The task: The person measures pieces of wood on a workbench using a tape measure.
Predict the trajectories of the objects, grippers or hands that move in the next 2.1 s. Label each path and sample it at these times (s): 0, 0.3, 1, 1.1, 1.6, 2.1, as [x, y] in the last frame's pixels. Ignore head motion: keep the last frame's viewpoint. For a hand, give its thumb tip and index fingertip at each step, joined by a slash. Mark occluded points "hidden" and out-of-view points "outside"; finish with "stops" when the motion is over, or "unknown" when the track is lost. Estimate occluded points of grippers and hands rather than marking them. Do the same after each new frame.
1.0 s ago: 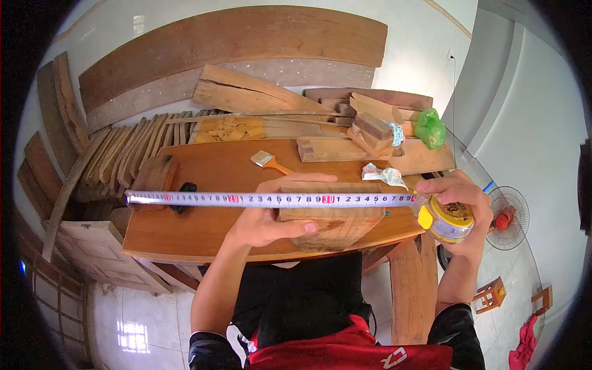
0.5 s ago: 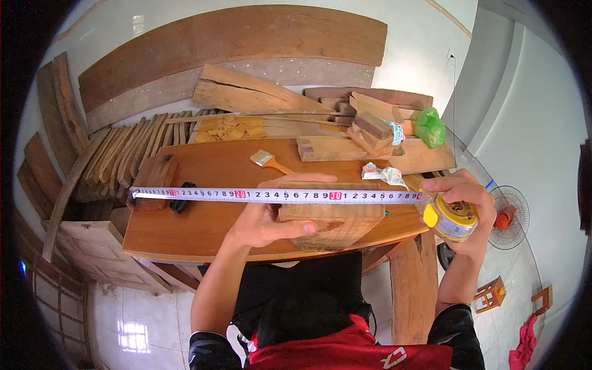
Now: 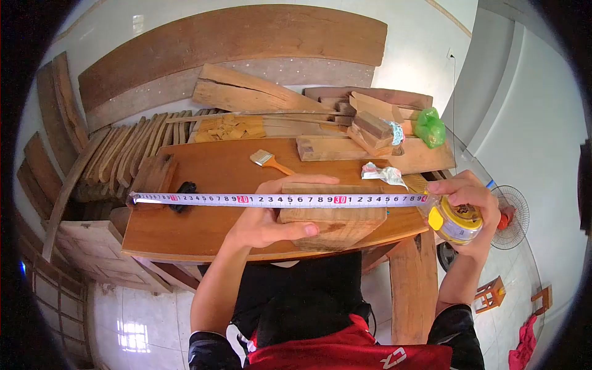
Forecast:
yellow tape measure: [456, 219] [457, 221] [461, 220] [462, 220] [461, 222] [451, 235]
right hand: [427, 224]/[450, 200] [428, 223]/[451, 202] [432, 222]/[456, 201] [433, 222]/[456, 202] [433, 222]/[456, 204] [420, 242]/[444, 215]

